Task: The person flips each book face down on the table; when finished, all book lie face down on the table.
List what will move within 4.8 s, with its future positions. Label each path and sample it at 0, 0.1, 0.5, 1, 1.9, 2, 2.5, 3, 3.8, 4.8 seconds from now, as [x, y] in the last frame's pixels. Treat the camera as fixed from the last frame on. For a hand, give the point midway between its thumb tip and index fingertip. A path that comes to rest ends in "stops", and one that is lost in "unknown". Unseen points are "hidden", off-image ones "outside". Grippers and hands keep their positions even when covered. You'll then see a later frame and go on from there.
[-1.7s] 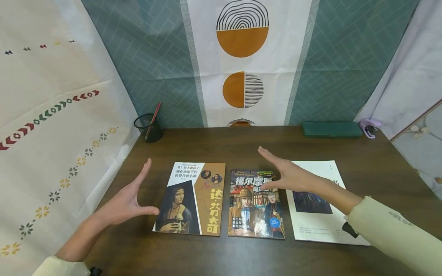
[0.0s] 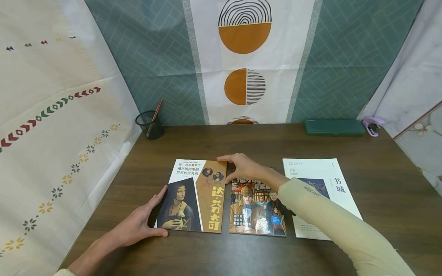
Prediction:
ochre and white Da Vinci art book: [192, 194] [192, 194] [193, 194] [190, 192] [188, 184] [187, 184] [189, 180] [187, 173] [180, 152] [192, 164]
left hand: [165, 209] [166, 209] [168, 209] [163, 209] [159, 201] [159, 202] [156, 196] [151, 188] [137, 169] [150, 185]
right hand: [218, 171] [218, 170] [218, 171] [218, 172] [216, 170] [216, 170] [218, 166] [220, 159] [223, 141] [224, 130]

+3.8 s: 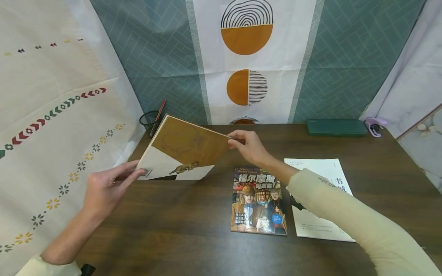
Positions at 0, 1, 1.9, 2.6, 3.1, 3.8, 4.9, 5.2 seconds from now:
ochre and white Da Vinci art book: [183, 151] [195, 163] [197, 171] [200, 177] stops
left hand: [141, 167] [153, 183] [166, 199] [169, 198] [167, 197] [158, 171] [169, 178] [169, 179]
right hand: [225, 141] [226, 130] [217, 134] [216, 144] [214, 144] [225, 153] [228, 173] [227, 172]

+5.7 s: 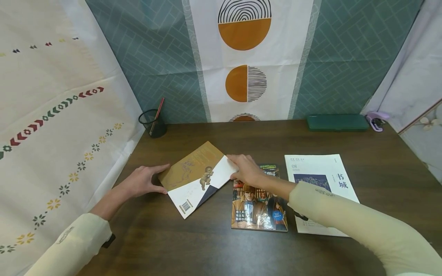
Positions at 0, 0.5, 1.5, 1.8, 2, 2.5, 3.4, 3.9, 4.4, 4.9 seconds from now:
ochre and white Da Vinci art book: [198, 178] [197, 178] [195, 177] [195, 177] [195, 179] [195, 182] [193, 188] stops
left hand: [166, 179] [165, 179] [163, 189] [162, 192] [162, 195] [162, 204] [159, 212] [157, 198] [171, 169] [200, 169]
right hand: [226, 166] [226, 164] [223, 158] [221, 156] [221, 156] [219, 157] [216, 160] [219, 155] [236, 150] [255, 161]

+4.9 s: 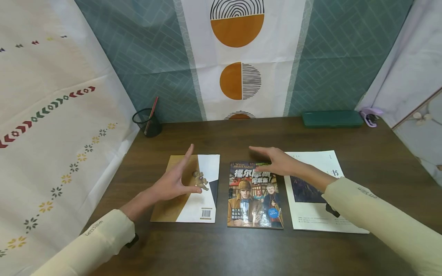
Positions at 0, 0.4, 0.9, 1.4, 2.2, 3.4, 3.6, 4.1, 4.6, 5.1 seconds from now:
Sherlock Holmes book with black back cover: [254, 194] [254, 194] [254, 194] [254, 194] [254, 194] [255, 184] [256, 183] [253, 175] [252, 165] [247, 157]
left hand: [194, 168] [214, 179] [229, 194] [234, 204] [236, 208] [232, 196] [231, 195] [224, 182] [219, 171] [211, 164]
right hand: [250, 159] [262, 165] [267, 169] [267, 169] [267, 172] [270, 167] [271, 167] [276, 166] [278, 167] [279, 163]

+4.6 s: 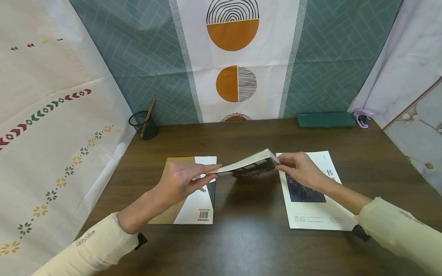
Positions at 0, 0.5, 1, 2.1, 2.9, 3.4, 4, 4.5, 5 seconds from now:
Sherlock Holmes book with black back cover: [249, 166] [244, 159] [240, 155] [240, 159] [240, 165] [240, 168] [240, 170] stops
left hand: [216, 172] [208, 165] [201, 159] [200, 166] [205, 182] [207, 190] [212, 196] [219, 200] [222, 201]
right hand: [274, 168] [275, 164] [275, 156] [274, 147] [267, 143] [261, 142] [256, 142] [252, 143] [252, 144]

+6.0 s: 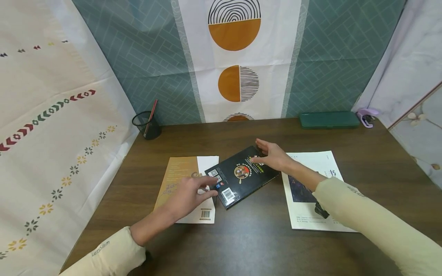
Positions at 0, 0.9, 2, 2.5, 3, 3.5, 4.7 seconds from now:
Sherlock Holmes book with black back cover: [242, 176] [242, 176] [240, 180] [240, 180] [242, 182] [244, 185] [247, 192]
left hand: [216, 188] [215, 174] [215, 184] [215, 184] [218, 190] [221, 200] [224, 213]
right hand: [252, 149] [263, 170] stops

